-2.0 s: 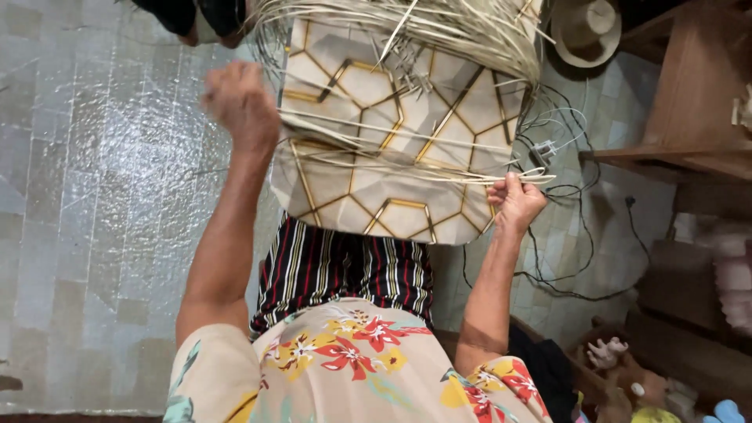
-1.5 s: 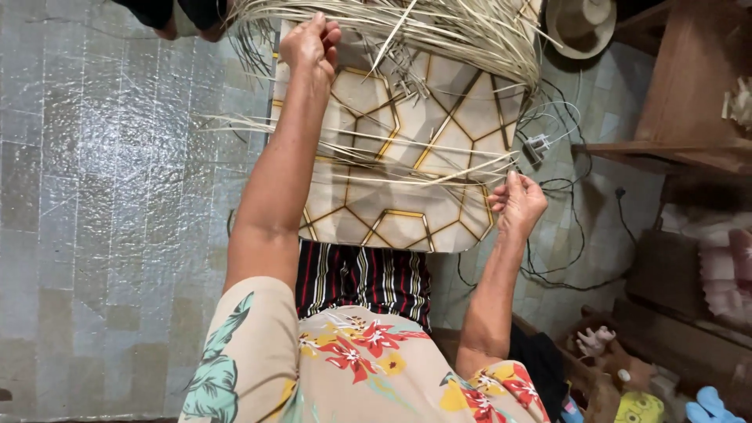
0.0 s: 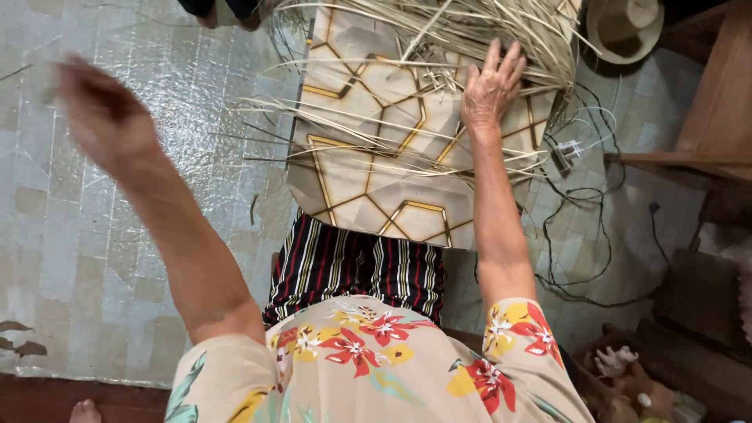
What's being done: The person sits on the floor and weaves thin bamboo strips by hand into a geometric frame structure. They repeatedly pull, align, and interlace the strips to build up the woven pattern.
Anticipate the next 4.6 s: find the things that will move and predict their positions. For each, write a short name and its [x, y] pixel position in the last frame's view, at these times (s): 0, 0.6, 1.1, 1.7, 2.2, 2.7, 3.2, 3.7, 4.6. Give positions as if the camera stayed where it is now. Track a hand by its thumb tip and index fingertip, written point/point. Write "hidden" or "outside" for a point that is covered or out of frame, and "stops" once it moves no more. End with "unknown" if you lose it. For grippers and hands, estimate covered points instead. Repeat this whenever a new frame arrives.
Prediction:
thin greenish bamboo strip: [241, 71] [277, 217] [209, 226] [311, 268] [335, 323] [334, 312] [320, 301] [316, 297] [388, 311]
left hand: [62, 72]/[72, 68] [276, 212]/[267, 211] [159, 246]/[155, 257] [317, 274]/[315, 235] [350, 266]/[360, 267] [258, 196]/[252, 202] [211, 178]/[203, 179] [184, 189]/[171, 188] [331, 281]/[322, 287]
right hand: [474, 62]/[497, 39] [285, 212]/[278, 208] [304, 161]/[310, 167] [321, 250]/[322, 252] [334, 318]/[337, 319] [412, 347]/[416, 344] [461, 362]/[459, 364] [471, 364]/[471, 368] [461, 301]/[460, 297]

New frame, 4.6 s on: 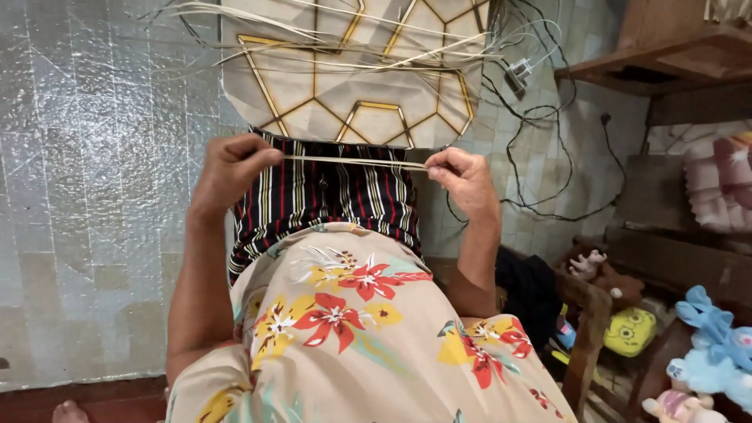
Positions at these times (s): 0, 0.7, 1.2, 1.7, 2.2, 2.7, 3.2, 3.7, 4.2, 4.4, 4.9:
thin greenish bamboo strip: [350, 161] [346, 166] [366, 139] [273, 121] [243, 173] [117, 130] [166, 156] [180, 126] stops
long pale bamboo strip: hidden hidden hidden hidden hidden hidden outside [294, 63] [234, 113] [243, 100] [306, 102]
left hand: [287, 154]/[280, 165] [262, 143]/[245, 126] [269, 158]/[272, 152] [271, 138]/[277, 145] [243, 133]/[248, 132] [135, 145]/[137, 140] [174, 164]/[175, 163] [246, 125]/[240, 118] [227, 117]/[220, 120] [211, 123]/[204, 131] [130, 126]/[136, 140]
right hand: [429, 170]/[428, 165] [452, 175]/[447, 171] [479, 128]/[475, 121] [409, 322]/[371, 382] [308, 138]/[277, 142] outside outside [219, 44]/[207, 36] [235, 108]/[245, 111] [299, 70]/[296, 71] [491, 79]/[483, 80]

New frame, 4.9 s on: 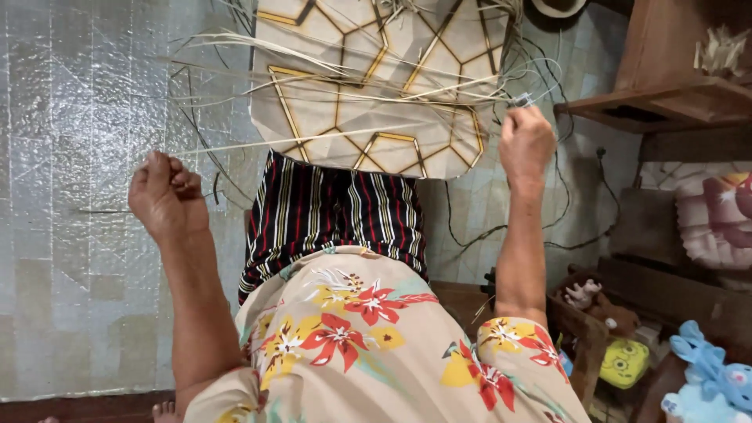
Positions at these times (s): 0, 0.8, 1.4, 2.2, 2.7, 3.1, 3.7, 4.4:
long pale bamboo strip: [335, 134] [380, 189] [385, 186] [348, 196] [369, 201] [421, 198] [398, 197] [366, 208]
left hand: [168, 150]/[173, 164] [381, 200]/[377, 199] [288, 174]/[289, 171] [346, 200]/[345, 197] [335, 189]/[334, 190] [291, 178]/[298, 177] [329, 199]/[333, 191] [365, 201]/[365, 195]
right hand: [507, 121]/[499, 121] [386, 200]/[385, 203] [500, 214]/[495, 217] [352, 201]/[349, 198] [397, 216]/[393, 220] [571, 233]/[565, 243] [424, 211]/[413, 207] [372, 214]/[368, 218]

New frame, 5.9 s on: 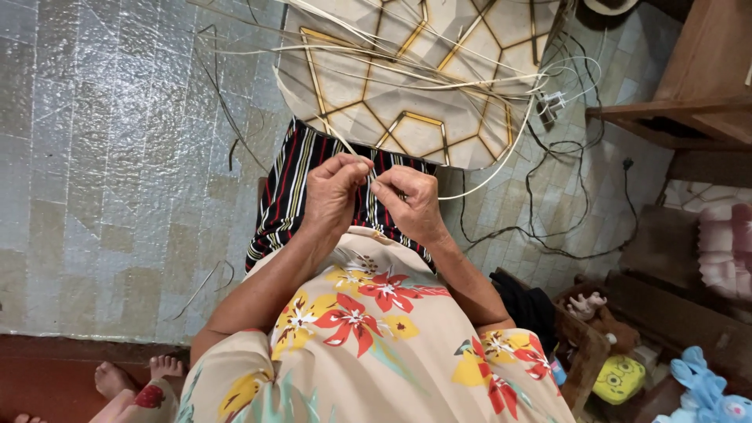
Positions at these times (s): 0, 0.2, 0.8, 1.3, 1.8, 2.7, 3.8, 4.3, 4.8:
long pale bamboo strip: [371, 174] [368, 180] [390, 171] [406, 172] [423, 152] [602, 218] [366, 162] [384, 196] [391, 185]
left hand: [367, 167]/[364, 167] [343, 150]/[339, 149] [255, 101]/[263, 114] [393, 173]/[403, 168] [341, 143]/[342, 144] [222, 125]/[215, 112] [240, 48]/[234, 62] [216, 51]/[206, 61] [344, 127]/[347, 95]
right hand: [371, 181]/[372, 192] [373, 190]/[376, 200] [440, 210]/[443, 220] [410, 178]/[406, 173] [485, 162]/[481, 167] [709, 187]/[707, 182] [489, 250]/[485, 251] [571, 309]/[562, 314] [443, 213]/[441, 213]

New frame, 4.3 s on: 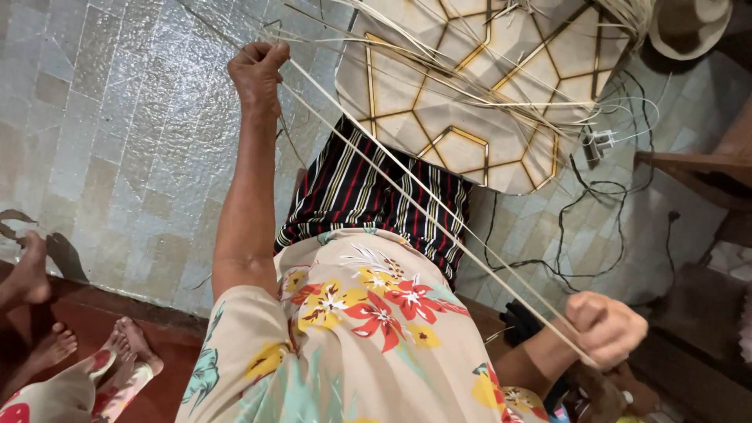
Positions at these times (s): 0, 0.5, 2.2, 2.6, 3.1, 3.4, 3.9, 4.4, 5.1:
long pale bamboo strip: [423, 206] [431, 196] hidden [410, 121] [433, 128] [482, 156] [475, 173] [471, 178] [419, 168]
folded pale bamboo strip: [499, 105] [499, 105] [499, 105] [487, 106] [509, 100] [490, 114] [497, 117] [497, 117] [467, 127]
left hand: [287, 45]/[276, 53] [395, 133]/[404, 103] [338, 107]/[341, 117] [406, 126]/[409, 133] [431, 132]/[434, 127] [466, 143]/[467, 140] [466, 154]/[462, 153] [467, 154]/[465, 151] [474, 201]/[475, 198]
right hand: [600, 352]/[588, 356] [478, 232]/[476, 231] [609, 137]/[611, 135] [597, 110]/[599, 108] [589, 128]/[597, 132] [570, 135]/[578, 138] [551, 173]/[554, 174] [479, 208]/[480, 202] [475, 189]/[474, 188]

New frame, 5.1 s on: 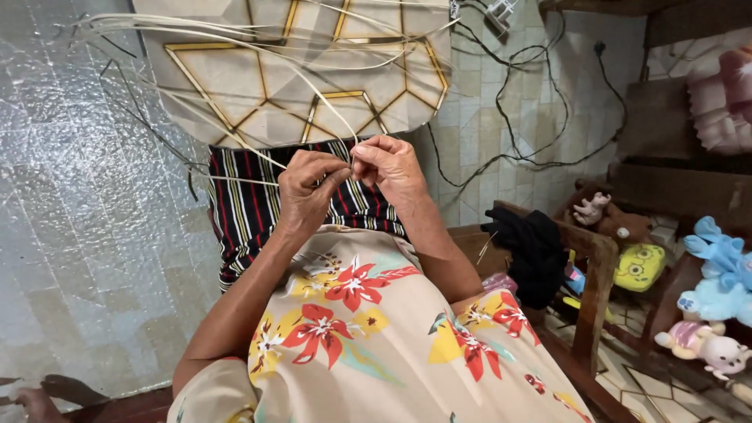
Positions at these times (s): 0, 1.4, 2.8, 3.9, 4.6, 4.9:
long pale bamboo strip: [276, 168] [309, 132] [329, 78] [322, 86] [325, 86] [293, 116]
folded pale bamboo strip: [315, 90] [288, 58] [270, 38] [265, 44] [259, 44] [260, 57]
slender pale bamboo strip: [317, 47] [317, 47] [317, 47] [317, 47] [329, 36] [290, 6]
left hand: [351, 169]/[350, 166] [308, 142]/[306, 140] [335, 72]/[334, 72] [327, 85]/[325, 86] [328, 93]/[324, 92] [322, 134]/[320, 130]
right hand: [358, 149]/[357, 148] [380, 71]/[395, 68] [387, 107]/[392, 108] [462, 108]/[465, 109] [386, 86]/[384, 79] [370, 91]/[370, 83]

